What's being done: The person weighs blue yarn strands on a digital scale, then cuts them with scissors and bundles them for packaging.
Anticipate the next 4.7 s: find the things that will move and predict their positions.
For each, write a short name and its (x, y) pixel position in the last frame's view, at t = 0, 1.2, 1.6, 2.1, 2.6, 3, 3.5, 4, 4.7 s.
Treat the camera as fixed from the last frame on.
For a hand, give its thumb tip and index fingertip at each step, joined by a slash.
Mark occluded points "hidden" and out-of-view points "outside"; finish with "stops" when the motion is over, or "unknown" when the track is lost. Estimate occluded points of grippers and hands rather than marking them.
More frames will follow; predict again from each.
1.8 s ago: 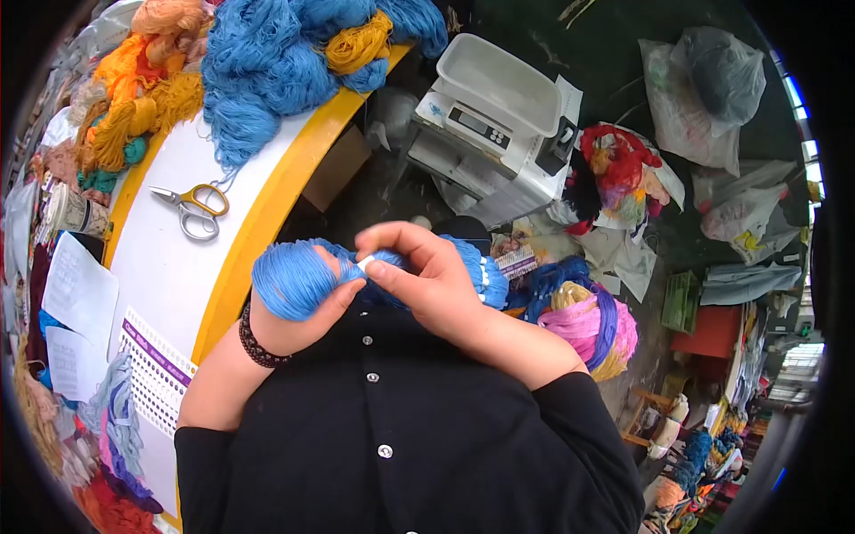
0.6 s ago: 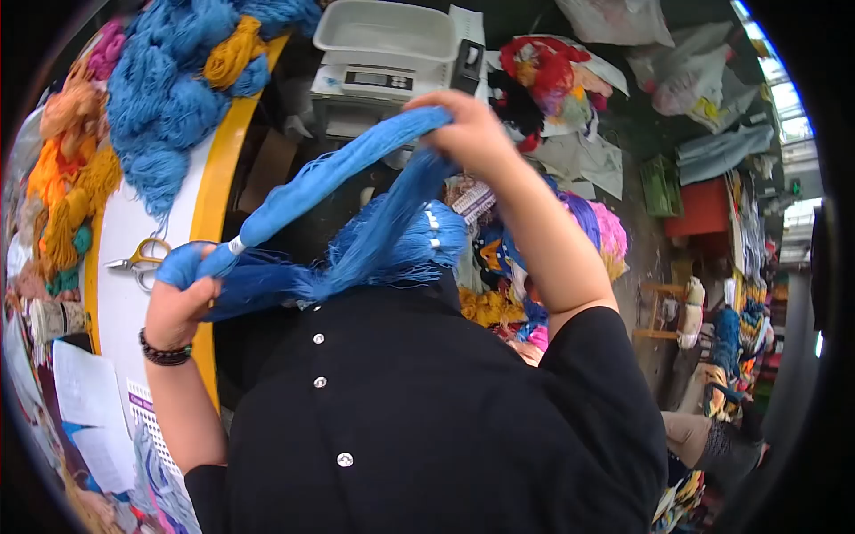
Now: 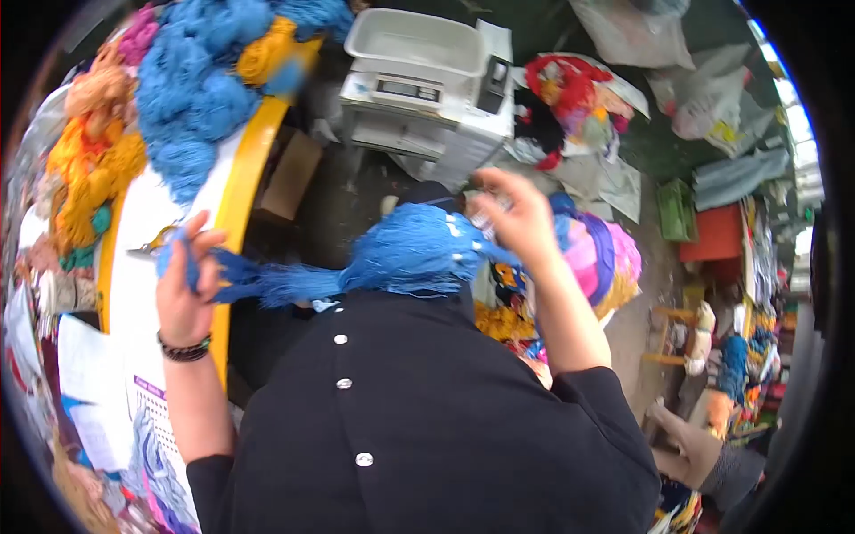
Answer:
small bunch of blue yarn: (227, 271) outside (404, 45) (413, 53) stops
large hank of blue yarn: (167, 80) (167, 80) (167, 80) (170, 67) hidden (109, 206) (77, 200) (242, 231) (312, 118)
left hand: (170, 243)/(202, 215) (247, 282)/(267, 279) (213, 201)/(215, 188) (173, 88)/(164, 87) unknown

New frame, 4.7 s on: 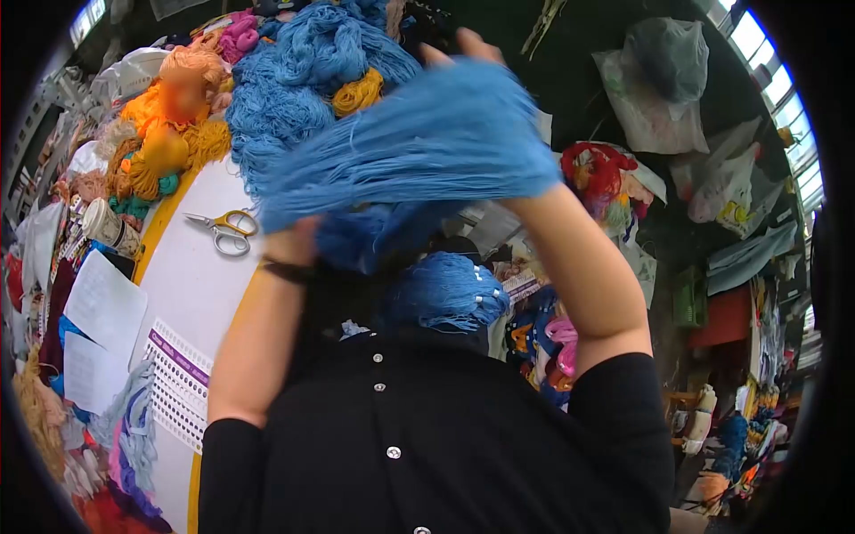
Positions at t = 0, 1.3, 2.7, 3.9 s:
scissors with yellow and silver handles: (224, 228) (224, 228) (423, 170) (318, 244)
large hank of blue yarn: (407, 154) (342, 229) (174, 156) (208, 261)
left hand: (278, 183)/(288, 160) (352, 337)/(370, 330) unknown
right hand: (422, 120)/(431, 60) (308, 208)/(302, 207) (405, 199)/(417, 194) (319, 250)/(333, 267)

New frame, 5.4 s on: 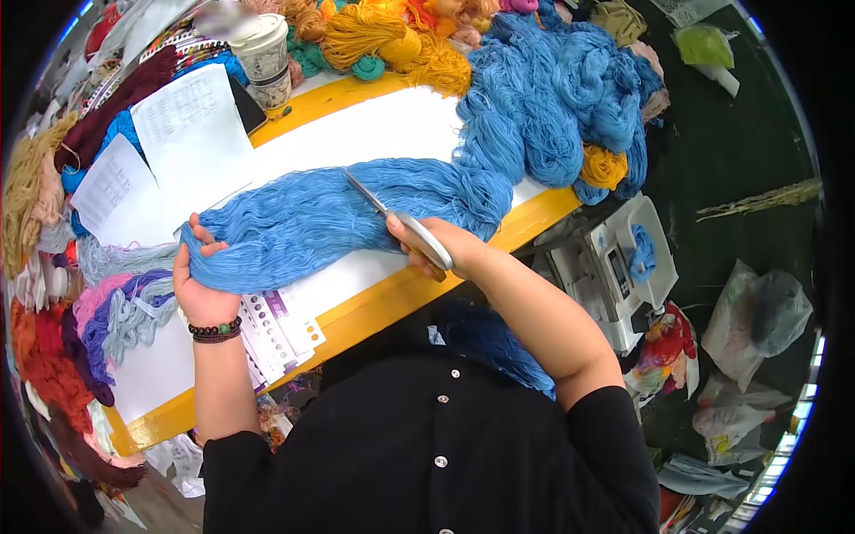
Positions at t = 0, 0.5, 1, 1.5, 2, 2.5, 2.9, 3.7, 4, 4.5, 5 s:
scissors with yellow and silver handles: (403, 226) (413, 238) (414, 280) (415, 282) (422, 277) (599, 309) (614, 363) (601, 351) (597, 360) (592, 362) (587, 356)
large hank of blue yarn: (337, 216) (332, 216) (338, 216) (339, 216) (346, 216) (737, 399) (619, 348) (593, 323) (579, 336) (569, 326) (545, 331)
right hand: (388, 217)/(409, 257) (409, 258)/(426, 273) (418, 294)/(434, 310) (417, 294)/(424, 312) (423, 295)/(430, 310) (559, 336)/(569, 331) (597, 385)/(587, 372) (597, 360)/(556, 357) (588, 377)/(554, 374) (579, 378)/(552, 381) (573, 369)/(548, 375)

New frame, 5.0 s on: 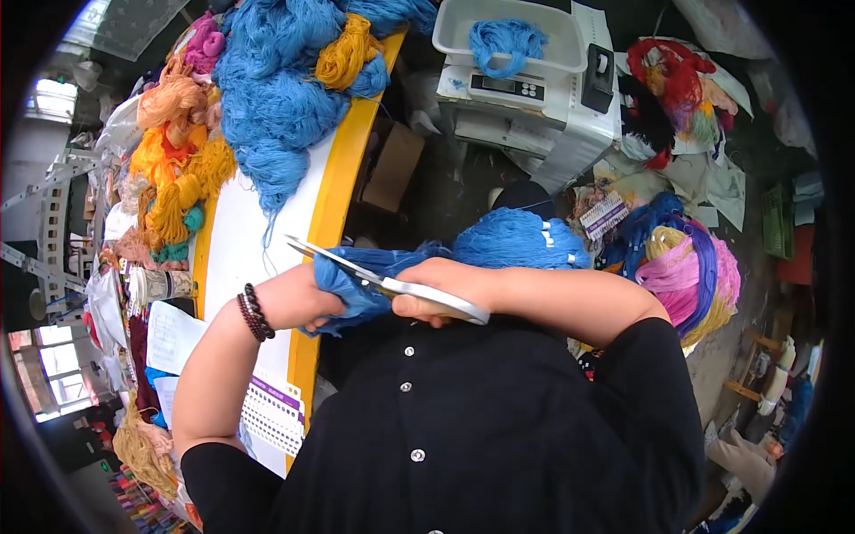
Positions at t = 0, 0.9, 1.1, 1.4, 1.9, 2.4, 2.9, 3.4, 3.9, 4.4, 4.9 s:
scissors with yellow and silver handles: (385, 283) (256, 229) (263, 231) stops
large hank of blue yarn: (358, 283) (221, 320) (146, 306) (209, 251) (524, 289) (504, 286) (548, 253) (571, 257) (515, 263) (376, 280) (374, 244)
short blue yarn tie: hidden hidden hidden hidden (522, 261) (376, 231) (415, 303) hidden hidden hidden hidden
left hand: (341, 310)/(337, 310) (221, 324)/(238, 301) (124, 289)/(139, 244) (63, 177)/(69, 171) (457, 286)/(465, 279) (360, 223)/(368, 225) (415, 282)/(416, 287) (453, 298)/(450, 305) (400, 247)/(406, 256) (276, 296)/(273, 278) (355, 395)/(354, 398)
right hand: (387, 306)/(411, 314) (272, 242)/(278, 228) (257, 262)/(269, 260) (390, 285)/(374, 324) (636, 362)/(577, 348) (659, 345)/(606, 306) (733, 214)/(716, 174) (731, 197)/(710, 158) (670, 164)/(622, 101) (366, 187)/(335, 126) (337, 197)/(330, 167)

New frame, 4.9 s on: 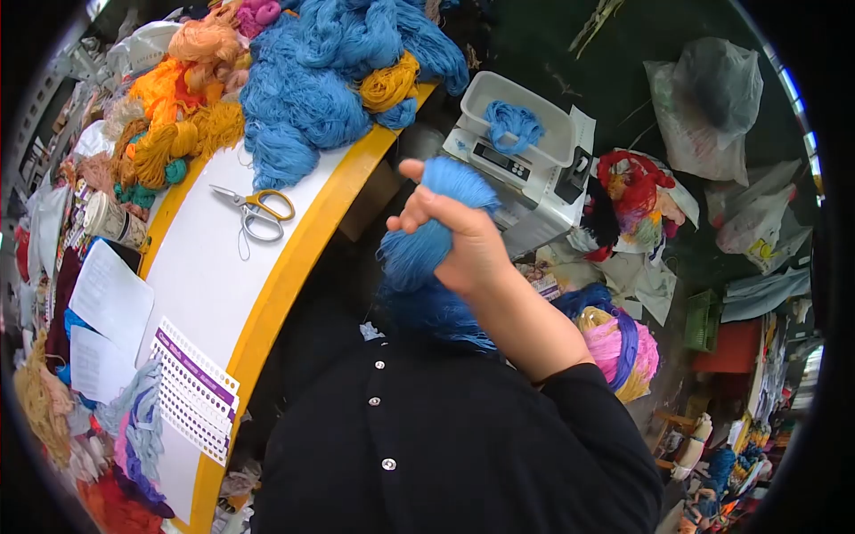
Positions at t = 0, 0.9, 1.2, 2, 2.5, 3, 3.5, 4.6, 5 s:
small bunch of blue yarn: (513, 125) (513, 125) (513, 126) (442, 218) (373, 262) (375, 256) hidden hidden hidden
large hank of blue yarn: (427, 240) (392, 249) (385, 238) (333, 258) (332, 275) (338, 269) (347, 278) (244, 276) (365, 266)
thick bunch of cut blue yarn: hidden hidden hidden hidden hidden hidden (439, 219) (669, 274) (696, 234)
left hand: (280, 408)/(277, 411) (374, 291)/(396, 299) (323, 285)/(376, 225) (312, 228)/(340, 198) (354, 273)/(357, 241) (348, 265)/(356, 248) (229, 247)/(244, 265) (142, 193)/(141, 200) (311, 215)/(323, 228)
right hand: (423, 192)/(405, 168) (437, 189)/(449, 215) (502, 156)/(510, 142) (408, 231)/(395, 226) (358, 282)/(368, 277) (361, 274)/(373, 270) (456, 214)/(448, 214) (706, 233)/(705, 247) (778, 184)/(767, 194)

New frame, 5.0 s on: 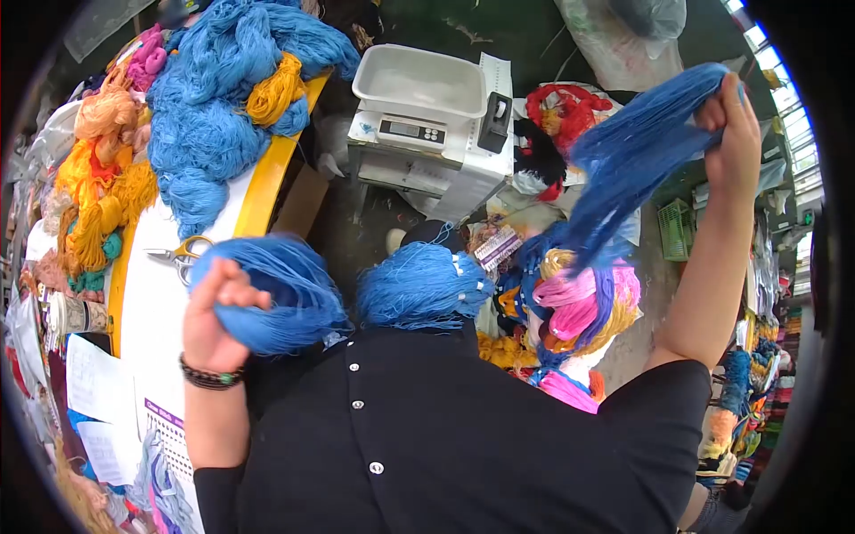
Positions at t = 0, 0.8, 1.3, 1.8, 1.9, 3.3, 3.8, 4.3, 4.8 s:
large hank of blue yarn: (271, 294) (286, 305) (292, 309) (290, 281) (284, 283) (283, 301) (320, 288) (311, 300) (305, 308)
thick bunch of cut blue yarn: (635, 154) (465, 85) (405, 74) (412, 87) stops
thin bunch of blue yarn strands: hidden hidden hidden hidden hidden (306, 279) (337, 169) (402, 58) (430, 20)

